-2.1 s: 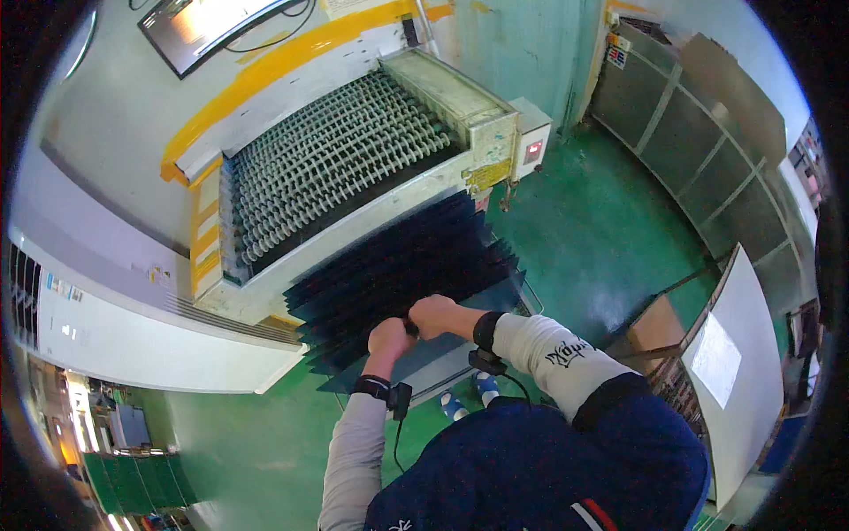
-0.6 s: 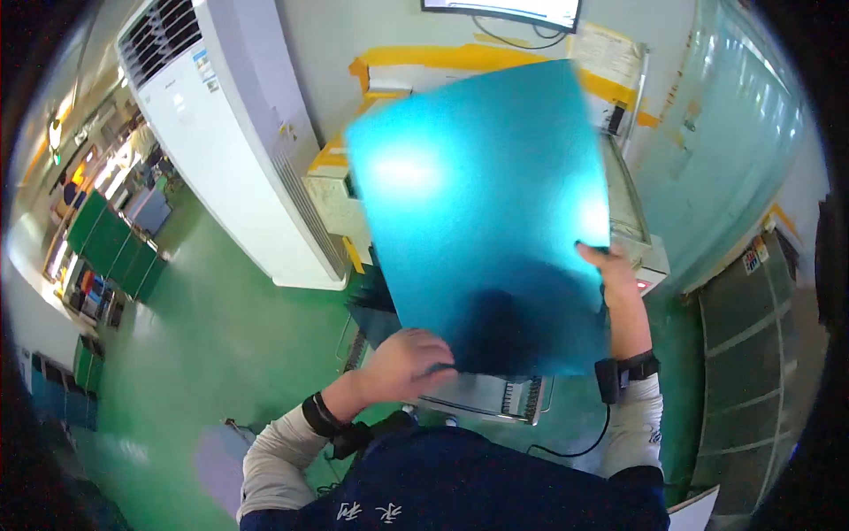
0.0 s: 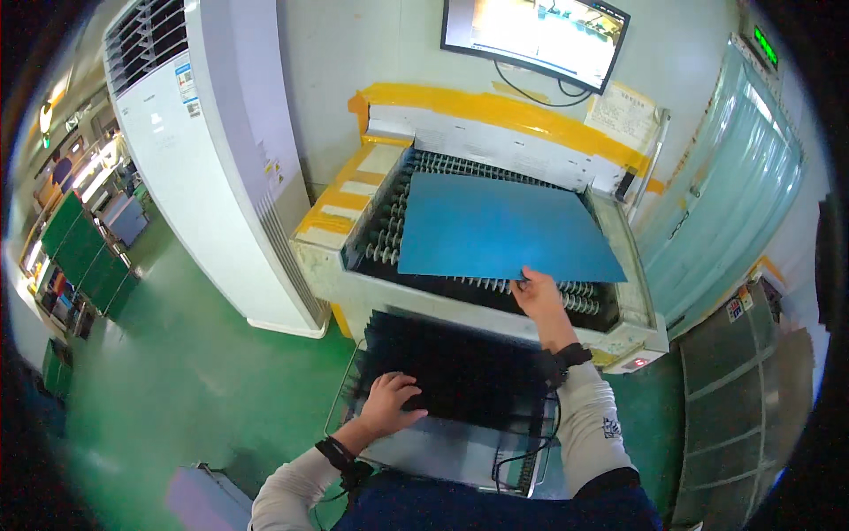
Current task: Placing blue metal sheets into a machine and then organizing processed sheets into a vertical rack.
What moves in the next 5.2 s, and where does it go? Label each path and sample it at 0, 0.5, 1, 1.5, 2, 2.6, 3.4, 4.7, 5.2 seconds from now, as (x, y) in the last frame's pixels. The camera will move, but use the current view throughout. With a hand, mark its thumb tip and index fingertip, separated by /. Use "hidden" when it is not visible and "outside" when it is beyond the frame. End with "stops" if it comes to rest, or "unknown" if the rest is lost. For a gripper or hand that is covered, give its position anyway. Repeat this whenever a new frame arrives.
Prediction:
blue metal sheet: (504, 228) (490, 205) (488, 203) (514, 191) stops
left hand: (423, 413)/(418, 392) (426, 415)/(419, 397) (426, 421)/(422, 402) (424, 417)/(419, 398) (421, 422)/(424, 408) (432, 437)/(440, 419) (430, 452)/(440, 423) (411, 440)/(418, 413) (406, 454)/(413, 423)
right hand: (526, 266)/(527, 266) (500, 234)/(494, 238) (474, 248)/(483, 231) (480, 238)/(490, 225) (578, 339)/(572, 348) (616, 406)/(610, 411) (621, 377)/(614, 381) stops

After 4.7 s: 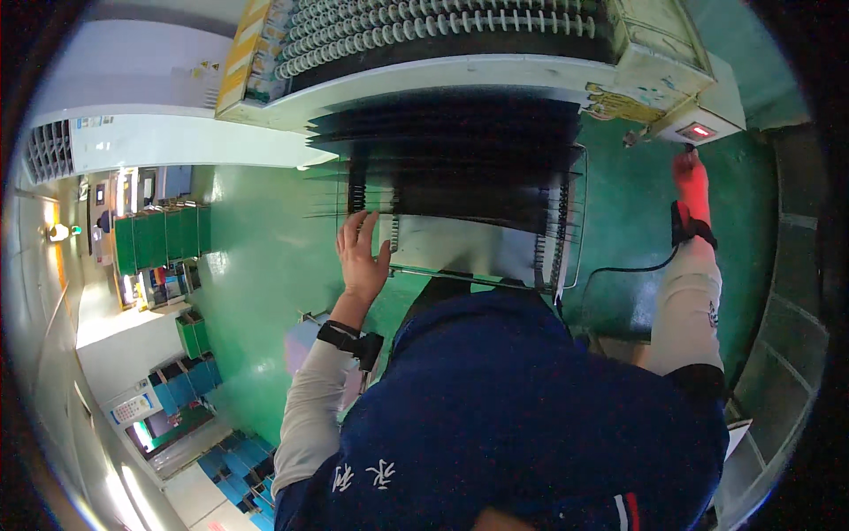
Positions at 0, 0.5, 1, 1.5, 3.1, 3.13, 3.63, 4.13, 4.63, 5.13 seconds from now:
blue metal sheet: hidden hidden (455, 229) (453, 246) (205, 60) (210, 69) (338, 24) outside outside outside
left hand: (385, 245)/(375, 213) (385, 260)/(377, 226) (383, 252)/(376, 229) (388, 260)/(383, 243) (112, 238)/(124, 217) (115, 233)/(127, 212) (248, 118)/(262, 108) (366, 62)/(366, 61) (388, 41)/(402, 49) (438, 45)/(427, 24)
right hand: (691, 151)/(687, 153) (691, 150)/(689, 157) (695, 154)/(693, 157) (685, 145)/(680, 148) (679, 137)/(675, 148) (681, 138)/(675, 149) (685, 148)/(680, 159) stops

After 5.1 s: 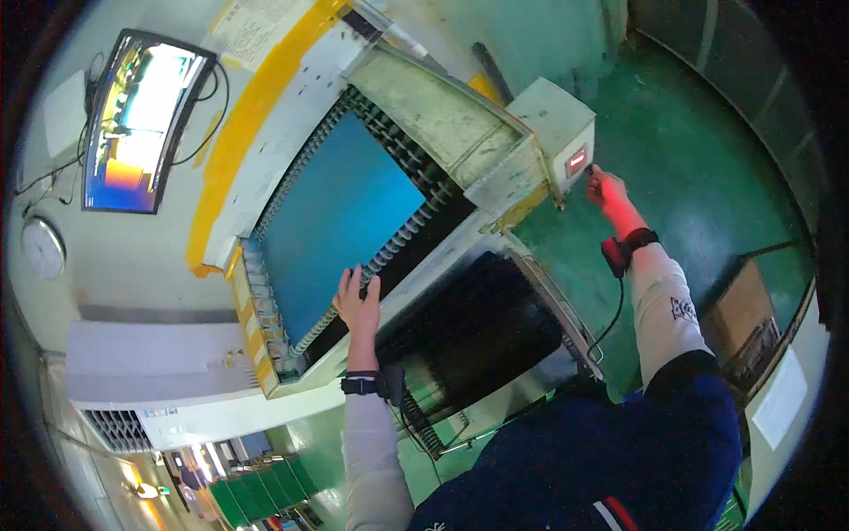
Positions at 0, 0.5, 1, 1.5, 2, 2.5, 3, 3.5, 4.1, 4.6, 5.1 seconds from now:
blue metal sheet: (334, 219) (402, 211) stops
left hand: (377, 280)/(359, 268) (405, 318)/(386, 298) (450, 413)/(439, 401) (462, 412)/(448, 401) (464, 405)/(448, 396) (463, 406)/(445, 393) (463, 417)/(450, 410) stops

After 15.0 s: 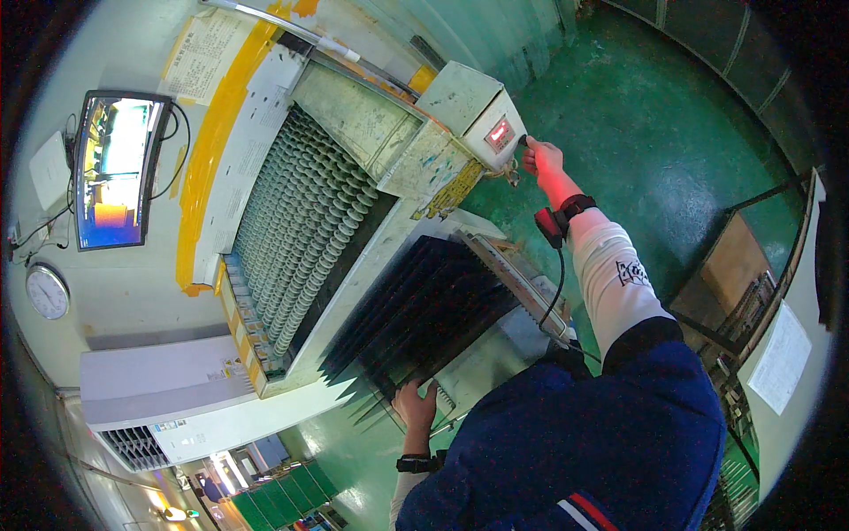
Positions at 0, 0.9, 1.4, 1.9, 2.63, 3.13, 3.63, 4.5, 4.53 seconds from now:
blue metal sheet: hidden (441, 349) (282, 358) (274, 297) (258, 275) (254, 261) (253, 236) stops
left hand: (436, 384)/(422, 380) (416, 393)/(409, 389) (238, 433)/(238, 427) (262, 361)/(265, 350) (296, 295)/(304, 291) (327, 273)/(307, 262) (309, 241)/(294, 233) (428, 389)/(410, 369) (429, 390)/(411, 370)
right hand: (527, 136)/(526, 144) (572, 218)/(575, 230) (607, 244)/(609, 257) (621, 255)/(626, 271) (637, 286)/(643, 301) (630, 286)/(635, 293) (645, 310)/(638, 326) (441, 331)/(441, 315) (441, 340)/(438, 324)

